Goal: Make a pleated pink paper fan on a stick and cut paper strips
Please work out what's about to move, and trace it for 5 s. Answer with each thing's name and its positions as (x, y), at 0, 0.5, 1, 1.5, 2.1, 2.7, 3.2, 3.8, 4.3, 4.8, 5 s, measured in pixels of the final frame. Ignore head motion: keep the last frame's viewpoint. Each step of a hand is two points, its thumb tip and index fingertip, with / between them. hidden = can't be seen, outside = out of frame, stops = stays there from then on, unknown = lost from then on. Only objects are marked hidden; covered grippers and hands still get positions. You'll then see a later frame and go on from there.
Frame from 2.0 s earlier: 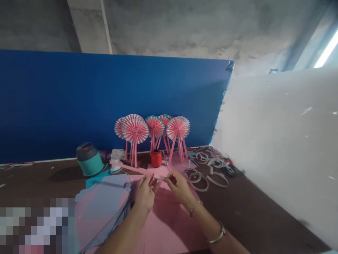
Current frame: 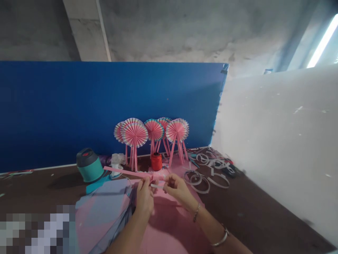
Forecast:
left hand: (151, 176)/(149, 178) (150, 179)/(150, 180) (151, 179)/(150, 180) (151, 179)/(151, 180) (152, 180)/(152, 180) (153, 180)/(153, 180) (156, 182)/(155, 182) (155, 182)/(154, 181) (156, 177)/(154, 180) (162, 180)/(160, 180) (162, 180)/(161, 180)
right hand: (163, 187)/(164, 184) (164, 182)/(163, 183) (165, 182)/(163, 183) (166, 181)/(164, 183) (167, 181)/(165, 181) (168, 180)/(166, 180) (168, 180)/(168, 177) (168, 176)/(169, 177) (169, 177)/(169, 172) (164, 183)/(169, 181) (164, 183)/(169, 181)

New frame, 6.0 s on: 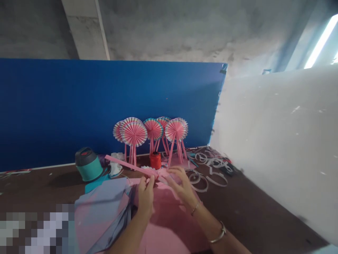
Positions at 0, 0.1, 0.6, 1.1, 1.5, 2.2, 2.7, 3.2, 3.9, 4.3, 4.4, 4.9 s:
pleated pink paper fan with handle: (148, 173) (150, 172) (150, 173) (148, 174) (149, 173) (149, 174) (149, 174) (149, 174) (149, 174) (141, 173) (136, 173) (132, 172)
white tape backing strip: hidden hidden hidden hidden hidden hidden hidden hidden hidden (167, 175) (182, 165) hidden
left hand: (155, 175)/(154, 175) (159, 177)/(157, 175) (160, 178)/(159, 177) (158, 177)/(157, 178) (160, 178)/(159, 178) (160, 178)/(160, 178) (160, 178)/(159, 178) (160, 178)/(159, 178) (160, 178)/(159, 179) (150, 173)/(147, 176) (143, 172)/(141, 174) (139, 171)/(138, 173)
right hand: (169, 176)/(168, 173) (164, 180)/(164, 177) (167, 177)/(167, 178) (165, 180)/(163, 185) (164, 181)/(163, 186) (164, 182)/(163, 187) (165, 182)/(164, 186) (165, 183)/(163, 185) (166, 184)/(165, 186) (175, 174)/(174, 176) (186, 166)/(185, 169) (164, 196)/(162, 198)

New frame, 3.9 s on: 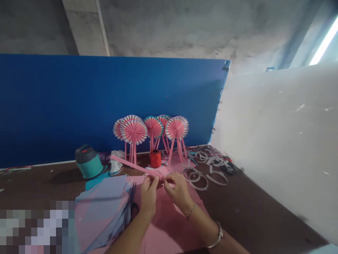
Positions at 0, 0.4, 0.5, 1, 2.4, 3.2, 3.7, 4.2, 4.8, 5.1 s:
pleated pink paper fan with handle: (149, 172) (141, 170) (135, 170) (131, 170) (138, 181) (136, 185) stops
pink paper stick: hidden (170, 199) (170, 199) (168, 199) (170, 183) (168, 182) (168, 182) (168, 183) stops
white tape backing strip: hidden (167, 173) (182, 164) hidden hidden hidden hidden hidden hidden hidden
left hand: (160, 176)/(159, 177) (150, 171)/(147, 173) (143, 169)/(141, 172) (139, 168)/(138, 171) (153, 173)/(157, 176) (158, 177)/(157, 179) (159, 174)/(161, 178) (162, 179)/(158, 172) (160, 180)/(158, 176) (158, 181)/(156, 179)
right hand: (166, 181)/(164, 184) (175, 172)/(174, 174) (186, 164)/(185, 168) (164, 194)/(161, 196) (166, 180)/(163, 181) (164, 184)/(163, 181) (167, 183)/(163, 180) (165, 183)/(164, 183) stops

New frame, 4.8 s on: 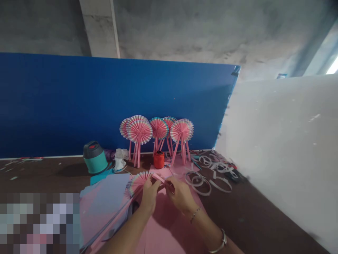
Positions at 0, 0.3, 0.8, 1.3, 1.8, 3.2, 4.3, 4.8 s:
left hand: (163, 181)/(161, 177) (161, 182)/(159, 180) (158, 180)/(155, 176) (156, 178)/(152, 178) (162, 179)/(158, 176) (156, 173)/(153, 173) (159, 175)/(157, 175) (173, 186)/(170, 186)

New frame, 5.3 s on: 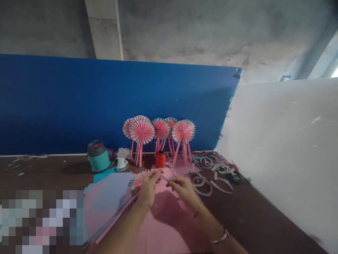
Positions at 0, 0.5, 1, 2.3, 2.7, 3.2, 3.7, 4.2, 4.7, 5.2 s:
pleated pink paper fan with handle: (138, 183) (143, 179) (141, 175) (168, 173) (165, 163) (154, 154) (154, 154) (151, 154) (156, 156) (158, 158)
pink paper stick: (177, 186) (178, 184) (178, 182) (180, 178) (182, 166) (161, 162) (163, 154) (164, 153) (166, 156) (166, 160)
left hand: (160, 172)/(161, 171) (145, 183)/(148, 180) (146, 177)/(148, 180) (169, 172)/(173, 166) (170, 160)/(171, 159) (159, 154)/(159, 151) (157, 152)/(157, 150) (155, 154)/(155, 151) (160, 154)/(161, 152) (161, 158)/(163, 156)
right hand: (168, 181)/(167, 186) (174, 183)/(168, 182) (172, 180)/(167, 179) (177, 177)/(175, 175) (177, 171)/(176, 163) (158, 165)/(160, 168) (164, 154)/(164, 158) (166, 155)/(165, 156) (166, 155)/(164, 159) (166, 162)/(169, 164)

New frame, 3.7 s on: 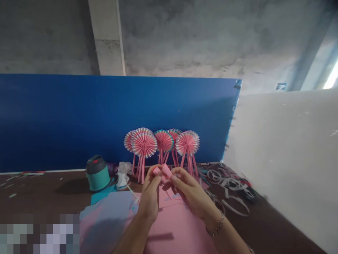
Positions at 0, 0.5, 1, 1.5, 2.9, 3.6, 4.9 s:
pleated pink paper fan with handle: (160, 174) (156, 174) (162, 177) stops
pink paper stick: (170, 174) (170, 172) (172, 176) (173, 180) (178, 199) (179, 201) (181, 200)
left hand: (162, 170)/(162, 168) (160, 173)/(159, 169) (166, 173)/(167, 170) (168, 178)/(169, 175) (161, 173)/(167, 171) (166, 175)/(168, 172) (164, 172)/(168, 174)
right hand: (171, 174)/(171, 178) (173, 175)/(172, 175) (172, 174)/(170, 179) (172, 183)/(176, 185) (168, 185)/(170, 187) (167, 184)/(169, 186) (166, 182)/(171, 187)

